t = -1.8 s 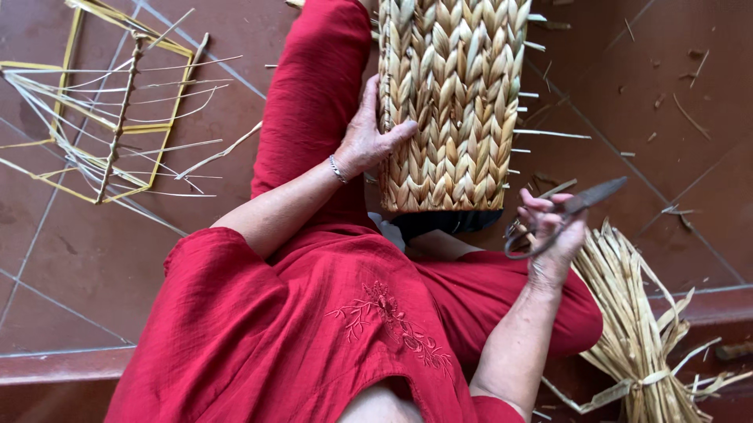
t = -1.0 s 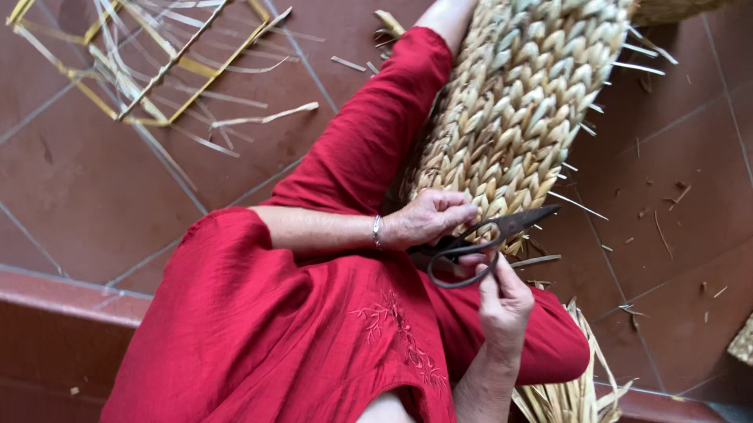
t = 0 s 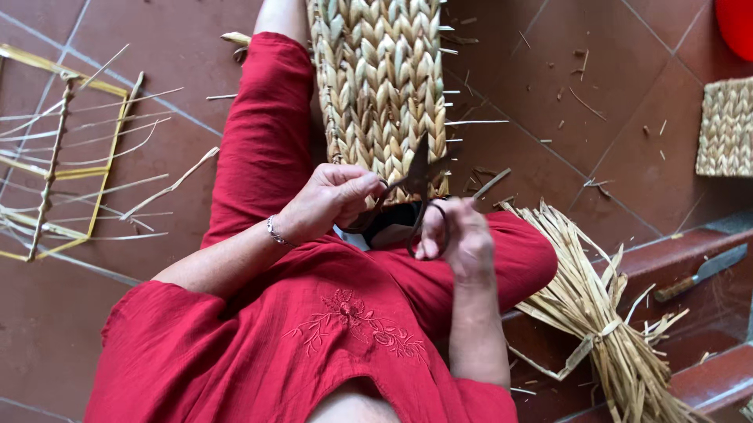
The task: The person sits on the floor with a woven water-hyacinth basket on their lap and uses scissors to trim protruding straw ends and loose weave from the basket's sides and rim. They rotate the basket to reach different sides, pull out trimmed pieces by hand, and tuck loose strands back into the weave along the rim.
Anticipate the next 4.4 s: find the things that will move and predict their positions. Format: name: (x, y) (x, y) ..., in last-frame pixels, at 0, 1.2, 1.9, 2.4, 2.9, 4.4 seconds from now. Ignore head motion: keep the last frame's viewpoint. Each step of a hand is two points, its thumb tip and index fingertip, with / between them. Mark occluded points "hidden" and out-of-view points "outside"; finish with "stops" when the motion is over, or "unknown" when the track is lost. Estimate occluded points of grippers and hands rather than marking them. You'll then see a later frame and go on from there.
woven water-hyacinth basket: (379, 88) hidden hidden (378, 69) (377, 60) (376, 116)
dark metal scissors: (418, 184) outside outside outside (539, 26) (453, 189)
right hand: (464, 205)/(432, 213) (436, 12)/outside (428, 9)/outside (422, 10)/outside (545, 26)/(519, 29) (444, 181)/(447, 183)

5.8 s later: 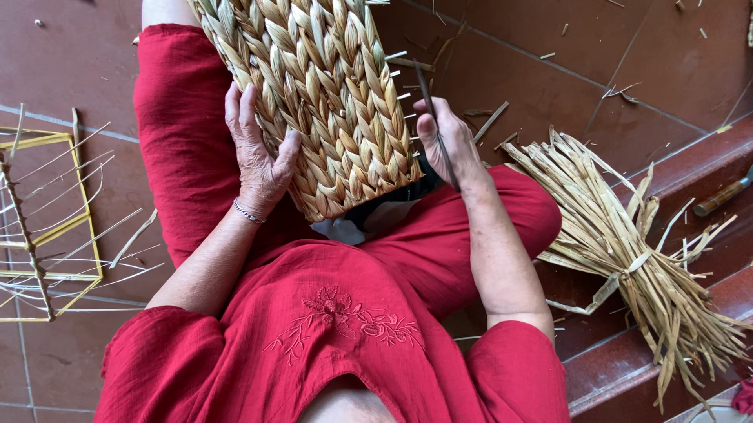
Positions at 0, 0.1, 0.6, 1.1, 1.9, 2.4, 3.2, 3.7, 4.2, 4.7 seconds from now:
woven water-hyacinth basket: (318, 88) (317, 89) (318, 85) (317, 83) (314, 81) (312, 74) (308, 66) (307, 56) (305, 52) (302, 49)
dark metal scissors: (434, 118) (427, 112) (416, 94) (415, 88) (403, 45) (406, 30) (397, 13) outside outside outside
right hand: (421, 114)/(421, 107) (417, 107)/(417, 103) (405, 84)/(408, 99) (403, 81)/(408, 88) (388, 27)/(398, 56) (390, 21)/(403, 38) outside/(394, 29) outside outside outside

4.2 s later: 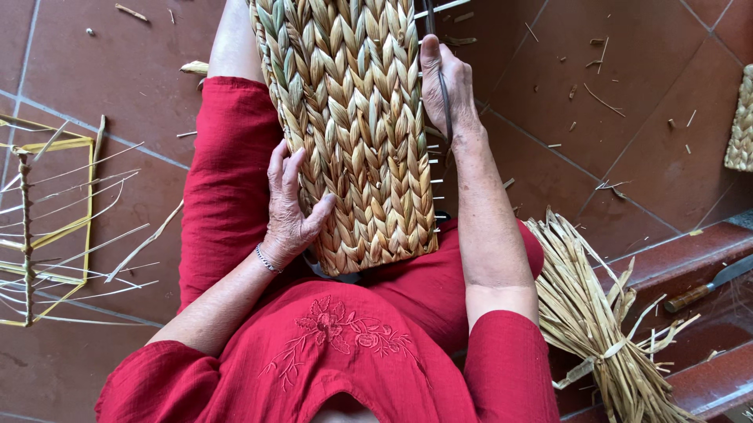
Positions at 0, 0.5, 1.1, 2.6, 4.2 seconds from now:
woven water-hyacinth basket: (351, 127) (350, 124) (348, 119) (348, 113) (355, 145)
dark metal scissors: (437, 53) (441, 58) (438, 31) (436, 8) (457, 76)
right hand: (430, 40)/(422, 68) (435, 44)/(425, 60) (430, 15)/(418, 32) outside/(413, 24) (426, 84)/(438, 65)

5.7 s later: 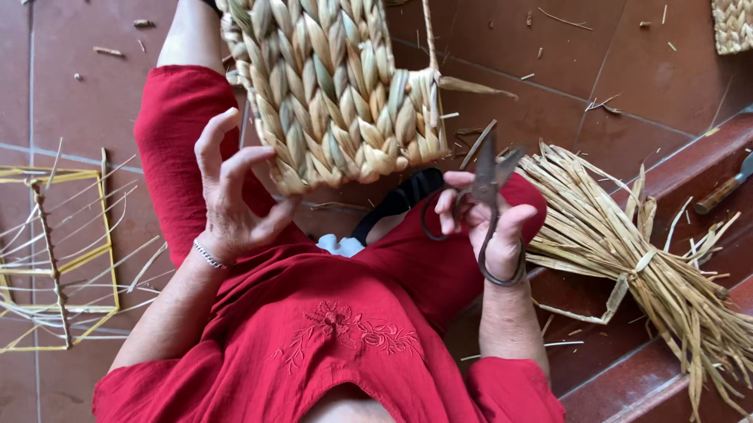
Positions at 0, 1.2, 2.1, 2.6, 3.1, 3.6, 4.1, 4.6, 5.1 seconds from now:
woven water-hyacinth basket: (329, 82) (328, 74) (345, 89) (317, 76) (222, 77) (234, 106) (286, 99) (379, 105) (371, 121)
dark metal scissors: (485, 190) (477, 196) (481, 158) (466, 163) (441, 145) (412, 142) (490, 143) (541, 171) (517, 172)
left hand: (296, 189)/(263, 149) (410, 126)/(413, 117) (276, 124)/(210, 57) (277, 144)/(222, 71) (154, 157)/(111, 89) (107, 147)/(76, 112) (123, 134)/(126, 109) (246, 102)/(260, 98) (203, 121)/(223, 112)
right hand: (535, 212)/(450, 180) (503, 203)/(447, 187) (501, 158)/(460, 146) (457, 154)/(443, 153) (430, 135)/(428, 130) (407, 120)/(400, 124) (480, 130)/(474, 125) (539, 157)/(534, 152) (500, 167)/(501, 162)

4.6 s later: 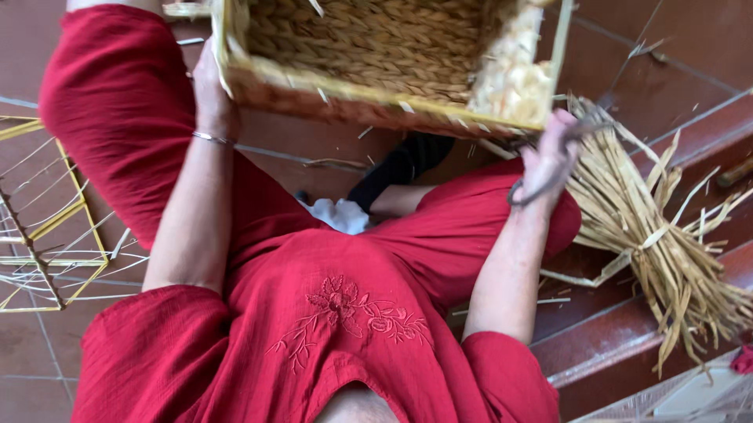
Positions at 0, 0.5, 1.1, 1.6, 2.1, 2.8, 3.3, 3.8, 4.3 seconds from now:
woven water-hyacinth basket: (382, 47) (368, 63) stops
dark metal scissors: (567, 139) (540, 141) (398, 140) (373, 137) (368, 139) (364, 142) (379, 124) (371, 131) (360, 134)
left hand: (210, 35)/(229, 27) (155, 67)/(181, 53) (350, 131)/(348, 126) (343, 124)/(344, 118) (343, 119)/(341, 114) (346, 112)/(344, 106) (311, 127)/(319, 128) (323, 116)/(320, 117) (329, 118)/(325, 114)
right hand: (568, 123)/(563, 112) (521, 134)/(522, 125) (384, 163)/(392, 135) (357, 154)/(381, 139) (353, 157)/(378, 136) (351, 163)/(377, 138) (361, 144)/(373, 118) (355, 152)/(368, 127) (345, 157)/(367, 131)

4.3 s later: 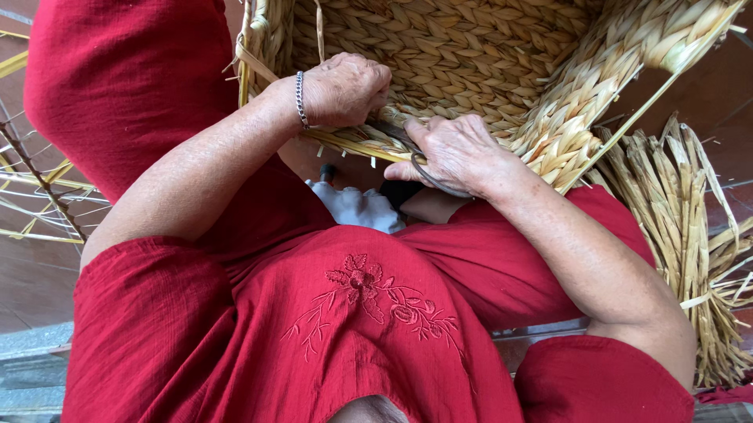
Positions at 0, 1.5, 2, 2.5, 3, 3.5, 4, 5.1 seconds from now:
dark metal scissors: (411, 143) (502, 108) (453, 130) (440, 130) (441, 133) outside (739, 158) (532, 100)
right hand: (388, 174)/(420, 135) (468, 128)/(501, 102) (433, 150)/(446, 127) (419, 153)/(435, 133) (418, 151)/(443, 128) outside/(752, 102) outside/(710, 138) (573, 77)/(518, 95)

